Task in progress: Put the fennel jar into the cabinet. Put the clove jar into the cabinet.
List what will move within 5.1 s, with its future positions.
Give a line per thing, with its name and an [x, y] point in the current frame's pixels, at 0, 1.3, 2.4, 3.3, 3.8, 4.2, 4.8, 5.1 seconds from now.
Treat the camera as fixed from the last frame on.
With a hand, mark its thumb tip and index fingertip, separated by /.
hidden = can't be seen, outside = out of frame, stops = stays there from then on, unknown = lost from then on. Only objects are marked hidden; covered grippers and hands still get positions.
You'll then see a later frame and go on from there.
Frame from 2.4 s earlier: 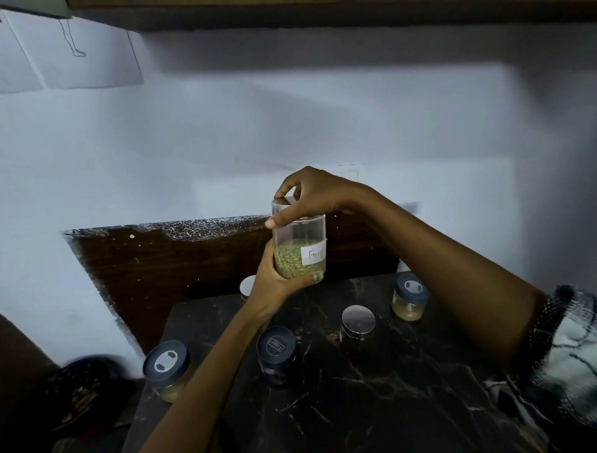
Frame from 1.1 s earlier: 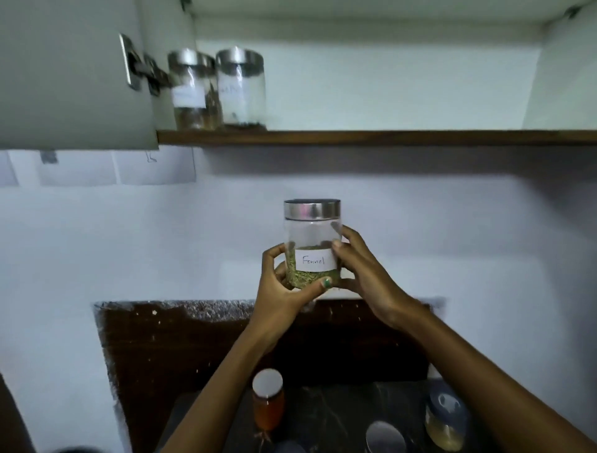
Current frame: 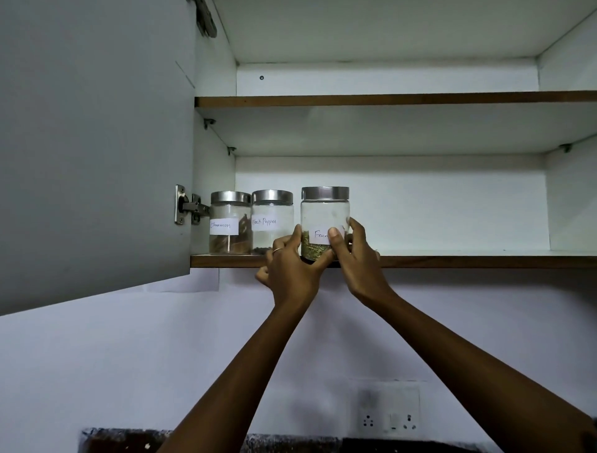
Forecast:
left hand: [330, 243]/[296, 222] [315, 257]/[297, 238] outside outside outside outside outside outside
right hand: [332, 229]/[335, 219] [323, 244]/[333, 250] outside outside outside outside outside outside

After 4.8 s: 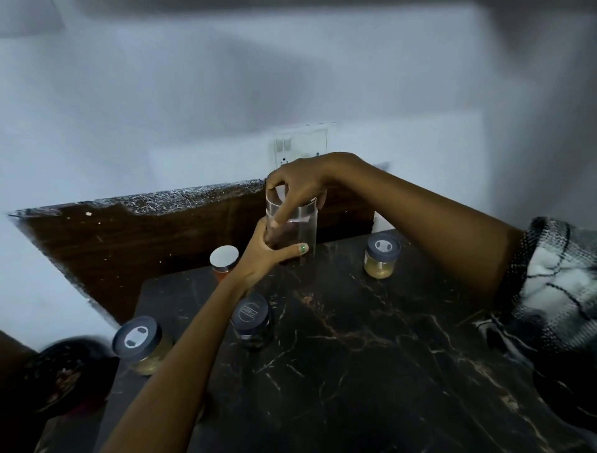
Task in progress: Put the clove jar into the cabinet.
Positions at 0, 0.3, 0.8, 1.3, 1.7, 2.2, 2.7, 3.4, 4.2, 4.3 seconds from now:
clove jar with steel lid: [292, 222] [284, 211] [285, 209] [292, 199] [292, 196] [277, 156] outside outside outside outside
left hand: [306, 248]/[284, 214] [301, 232]/[281, 205] [294, 226]/[283, 209] [302, 225]/[290, 199] [305, 225]/[287, 197] [295, 190]/[272, 165] outside outside outside outside
right hand: [270, 220]/[272, 203] [253, 201]/[260, 186] [264, 199]/[263, 182] [267, 186]/[280, 172] [263, 181]/[279, 168] [256, 116]/[270, 112] outside outside outside outside

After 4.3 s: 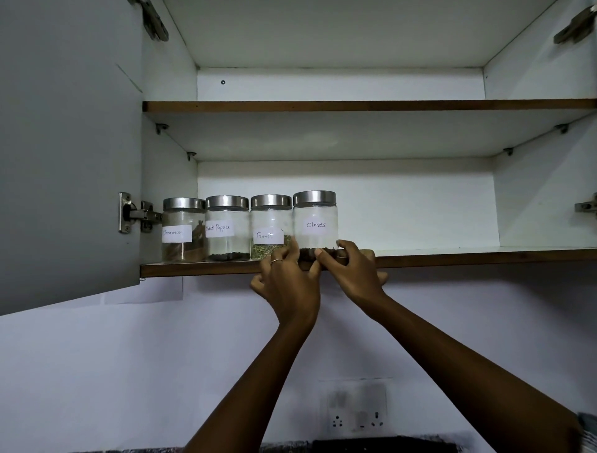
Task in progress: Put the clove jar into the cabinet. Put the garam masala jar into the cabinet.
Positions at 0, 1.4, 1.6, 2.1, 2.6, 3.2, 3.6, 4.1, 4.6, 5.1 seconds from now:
left hand: [315, 254]/[291, 237] [381, 362]/[380, 355] [417, 431]/[415, 425] outside outside outside outside outside outside outside
right hand: [319, 246]/[334, 240] [400, 339]/[395, 327] [439, 391]/[432, 385] outside outside outside outside outside outside outside

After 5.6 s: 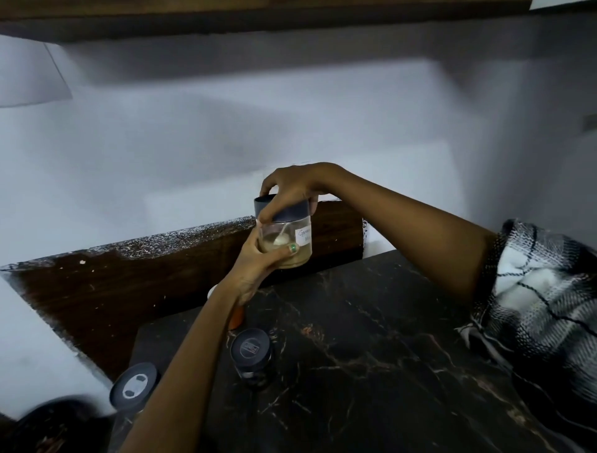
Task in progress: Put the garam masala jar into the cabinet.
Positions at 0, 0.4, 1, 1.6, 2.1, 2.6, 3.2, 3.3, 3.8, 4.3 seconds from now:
garam masala jar with dark lid: [284, 231] [281, 227] [275, 228] [263, 208] [305, 85] outside outside outside outside outside
left hand: [294, 251]/[285, 226] [292, 246]/[282, 225] [294, 262]/[272, 228] [283, 240]/[261, 204] [338, 116]/[296, 88] outside outside outside outside [280, 42]/[272, 20]
right hand: [260, 219]/[260, 202] [253, 215]/[254, 198] [252, 212]/[254, 195] [243, 185]/[256, 153] [334, 84]/[325, 67] outside outside outside outside outside

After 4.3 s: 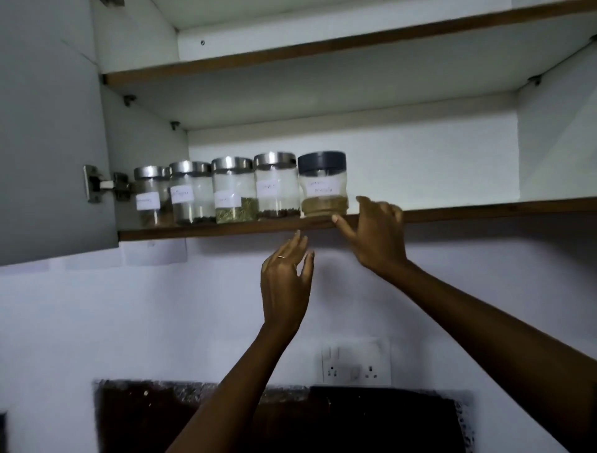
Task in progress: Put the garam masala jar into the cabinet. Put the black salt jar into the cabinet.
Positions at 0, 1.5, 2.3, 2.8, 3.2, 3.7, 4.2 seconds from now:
left hand: [310, 255]/[306, 238] outside outside outside outside outside/[204, 439] outside/[208, 432]
right hand: [335, 214]/[356, 202] outside outside outside outside [157, 452]/[203, 415] [163, 442]/[215, 379]

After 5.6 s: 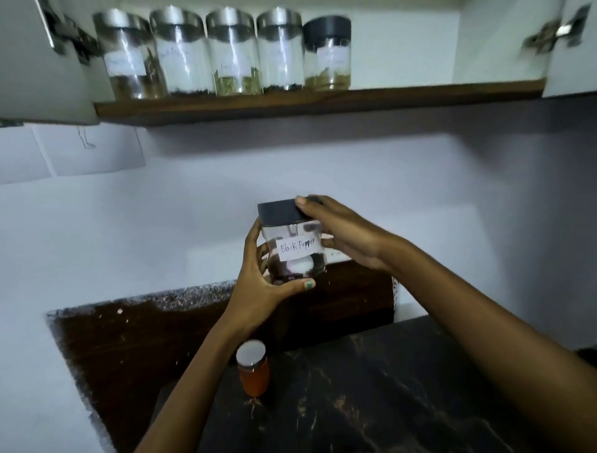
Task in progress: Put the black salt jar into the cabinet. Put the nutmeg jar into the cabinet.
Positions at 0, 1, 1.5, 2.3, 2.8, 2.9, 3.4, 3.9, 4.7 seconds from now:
dark-lidded jar of black spice with white spoon: [292, 240] [402, 45] [402, 41] [380, 57] [377, 54] [377, 54] hidden hidden hidden
left hand: [312, 283]/[267, 214] [410, 83]/[378, 37] [409, 75]/[380, 35] [371, 88]/[357, 66] [374, 100]/[367, 77] [365, 111]/[365, 95] [274, 242]/[278, 239] [167, 448]/[178, 439] outside
right hand: [295, 201]/[295, 202] [419, 56]/[425, 32] [417, 52]/[422, 29] [383, 80]/[392, 67] [392, 93]/[401, 68] [395, 111]/[401, 85] [300, 235]/[291, 234] [194, 434]/[184, 431] outside

